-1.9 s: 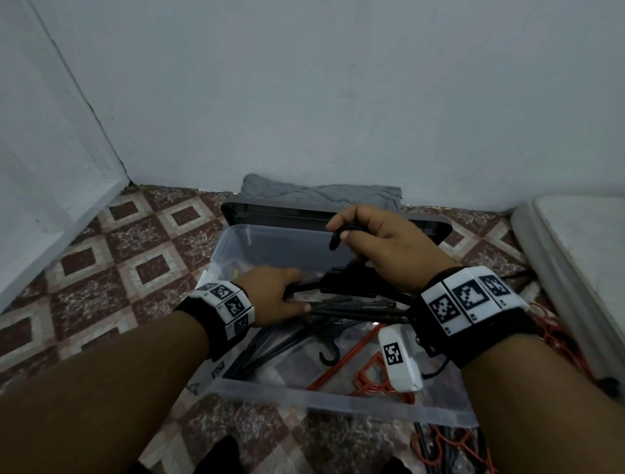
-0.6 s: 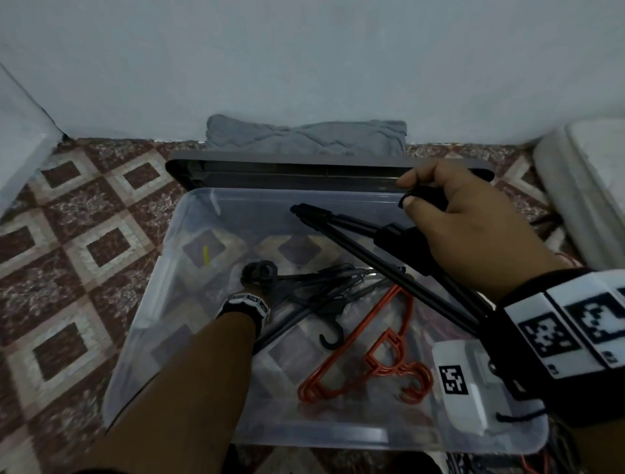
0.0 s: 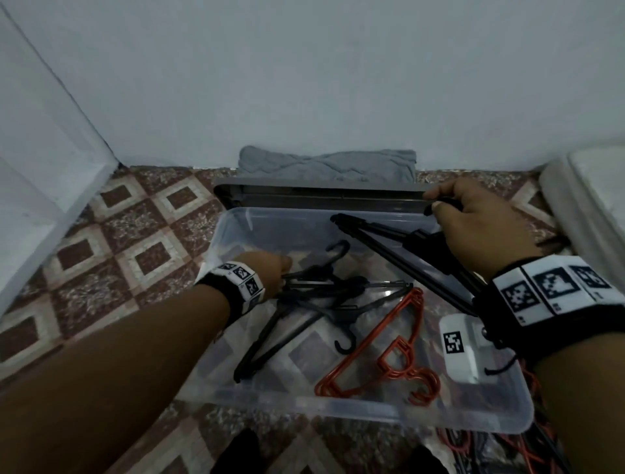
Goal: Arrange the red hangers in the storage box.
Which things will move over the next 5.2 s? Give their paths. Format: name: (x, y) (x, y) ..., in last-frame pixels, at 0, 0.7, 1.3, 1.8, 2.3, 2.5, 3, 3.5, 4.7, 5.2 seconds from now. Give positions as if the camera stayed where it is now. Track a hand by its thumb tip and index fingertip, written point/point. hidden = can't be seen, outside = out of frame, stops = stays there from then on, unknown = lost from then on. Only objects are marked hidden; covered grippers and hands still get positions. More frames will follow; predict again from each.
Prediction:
bunch of black hangers: (420, 254) (426, 290) (392, 291) (365, 301) (392, 296) (399, 277) (403, 268) (400, 258) (387, 292) (371, 252)
black hanger: (322, 277) (431, 342) (372, 370) hidden hidden hidden hidden hidden hidden hidden
dark grey hanger: (344, 309) (344, 309) (344, 309) (344, 309) (344, 309) (344, 309) (343, 309) (329, 287) hidden hidden
left hand: (283, 280)/(279, 275) (321, 310)/(327, 293) (298, 276)/(308, 276) (315, 302)/(311, 268) (293, 259)/(278, 247) (282, 285)/(273, 285) (310, 309)/(316, 294) (305, 284)/(308, 279) (321, 283)/(315, 261) (304, 258)/(299, 251)
right hand: (436, 200)/(426, 198) (403, 209)/(404, 213) (369, 259)/(371, 248) (339, 261)/(337, 250) (379, 255)/(374, 245) (394, 237)/(387, 232) (399, 227)/(395, 221) (395, 209)/(393, 205) (359, 250)/(372, 229) (403, 182)/(408, 163)

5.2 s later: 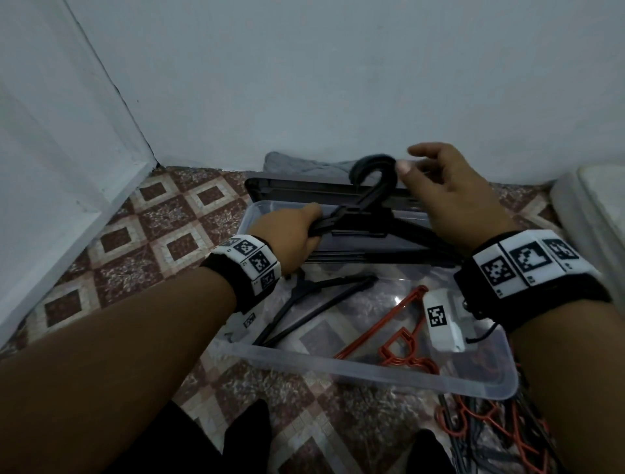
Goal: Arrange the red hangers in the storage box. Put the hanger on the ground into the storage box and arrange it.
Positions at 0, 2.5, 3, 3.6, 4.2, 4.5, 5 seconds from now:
bunch of black hangers: (376, 228) (459, 318) stops
red hanger: hidden hidden hidden hidden (570, 384) (570, 384) (586, 419)
left hand: (321, 234)/(317, 227) (297, 269)/(283, 266) (396, 283)/(379, 273) (623, 407)/(602, 384) (518, 435)/(513, 390) (529, 458)/(524, 424) outside/(536, 467)
right hand: (400, 164)/(407, 154) (401, 225)/(402, 230) outside outside outside outside outside

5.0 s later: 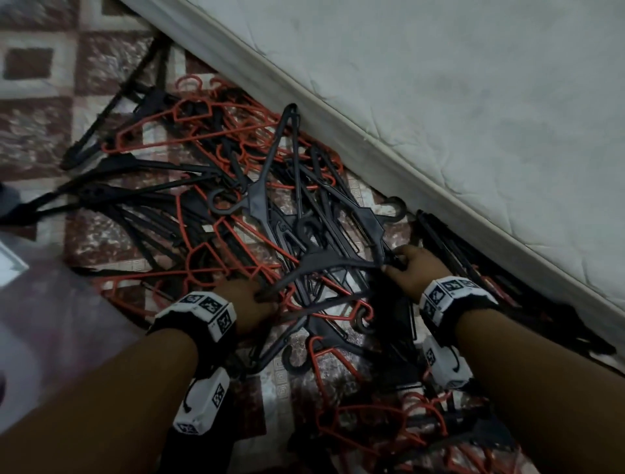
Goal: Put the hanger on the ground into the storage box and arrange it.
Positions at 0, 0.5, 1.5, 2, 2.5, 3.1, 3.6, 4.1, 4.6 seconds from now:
red hanger: (220, 249) (212, 252) (217, 253) (218, 250) (218, 240) (220, 238) (208, 208) outside hidden
bunch of dark plastic hangers: (320, 274) (316, 301) (295, 238) (290, 247) (287, 252) (286, 248) (287, 231) (322, 89) hidden
left hand: (278, 301)/(266, 298) (254, 314)/(244, 308) (245, 303)/(227, 292) (261, 301)/(255, 324) (263, 264)/(246, 265) (264, 276)/(252, 271) (276, 256)/(251, 228) (237, 131)/(226, 14) unknown
right hand: (380, 270)/(392, 256) (433, 264)/(433, 239) (295, 229)/(304, 225) (295, 277)/(310, 258) (272, 280)/(286, 268) (271, 287)/(288, 269) (272, 263)/(278, 244) (271, 131)/(273, 88) unknown

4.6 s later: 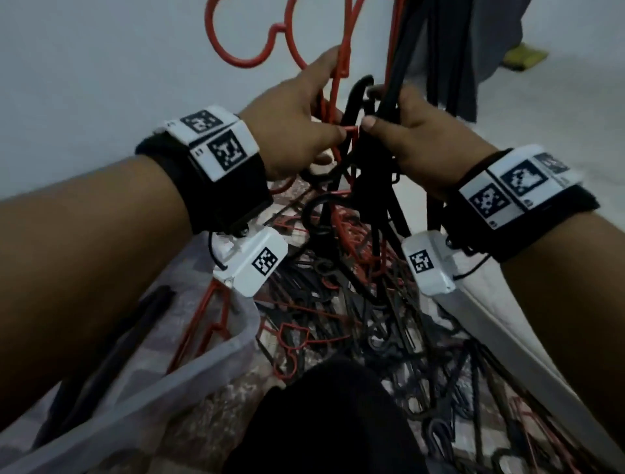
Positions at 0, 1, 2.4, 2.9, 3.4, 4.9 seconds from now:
red hanger: (340, 44) outside (71, 354) (80, 372) stops
bunch of dark plastic hangers: (386, 137) outside (76, 344) (30, 368) (100, 336) outside
left hand: (343, 126)/(351, 44) outside (5, 418)/(14, 410) outside (112, 349)/(95, 344) outside
right hand: (362, 116)/(367, 95) outside (116, 344)/(117, 332) (22, 272)/(30, 272) (45, 263)/(56, 261) outside

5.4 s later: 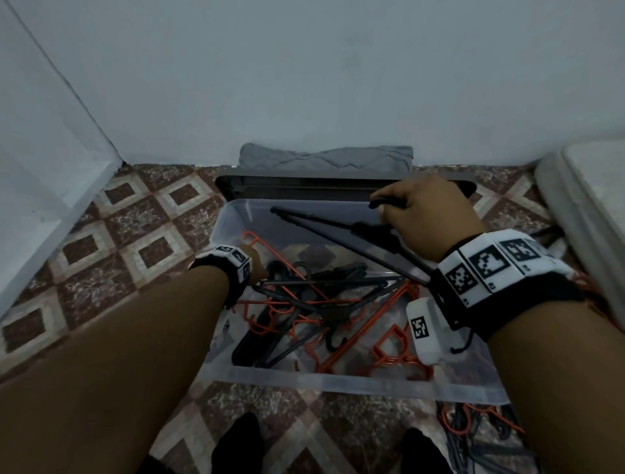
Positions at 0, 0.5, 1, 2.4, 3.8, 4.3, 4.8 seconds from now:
bunch of dark plastic hangers: (366, 239) (377, 232) (384, 228) (372, 247) (424, 268) (413, 279) (363, 264)
dark grey plastic hanger: (334, 305) (340, 299) (317, 266) (369, 203) (340, 232) (358, 271) hidden
left hand: (266, 269)/(254, 268) (272, 295)/(272, 278) (301, 209)/(305, 210) (298, 245)/(293, 214) (303, 210)/(312, 206) (330, 245)/(336, 231) (319, 262)/(334, 231)
right hand: (382, 203)/(370, 199) (389, 192)/(379, 186) (407, 178)/(393, 181) (368, 189)/(355, 190) (455, 188)/(436, 183) (437, 182)/(426, 175) (368, 217)/(371, 200)

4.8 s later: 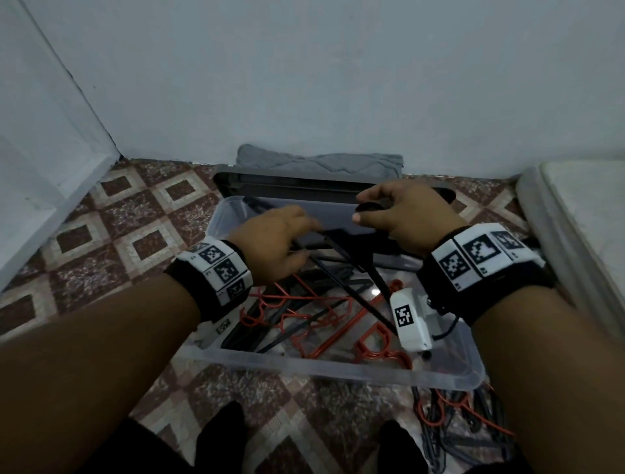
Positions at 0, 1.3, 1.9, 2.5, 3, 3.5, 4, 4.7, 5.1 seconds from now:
red hanger: (281, 298) (281, 298) (281, 297) (293, 308) (290, 314) (286, 321) stops
bunch of dark plastic hangers: (347, 254) (361, 246) (355, 244) (370, 246) (382, 244) (378, 240) (409, 215) (396, 214) (414, 196)
dark plastic hanger: (298, 318) (298, 318) (298, 318) (298, 318) (319, 302) (338, 289) (332, 242) (315, 261) (320, 222)
left hand: (308, 253)/(324, 226) (275, 264)/(271, 250) (300, 271)/(288, 262) (300, 297)/(296, 295) unknown
right hand: (354, 214)/(358, 199) (353, 209)/(346, 205) (355, 207)/(347, 203) (370, 203)/(361, 199) (377, 200)/(368, 196) (381, 196)/(372, 192) (426, 152)/(416, 156) (421, 145)/(412, 147) (453, 128)/(440, 129)

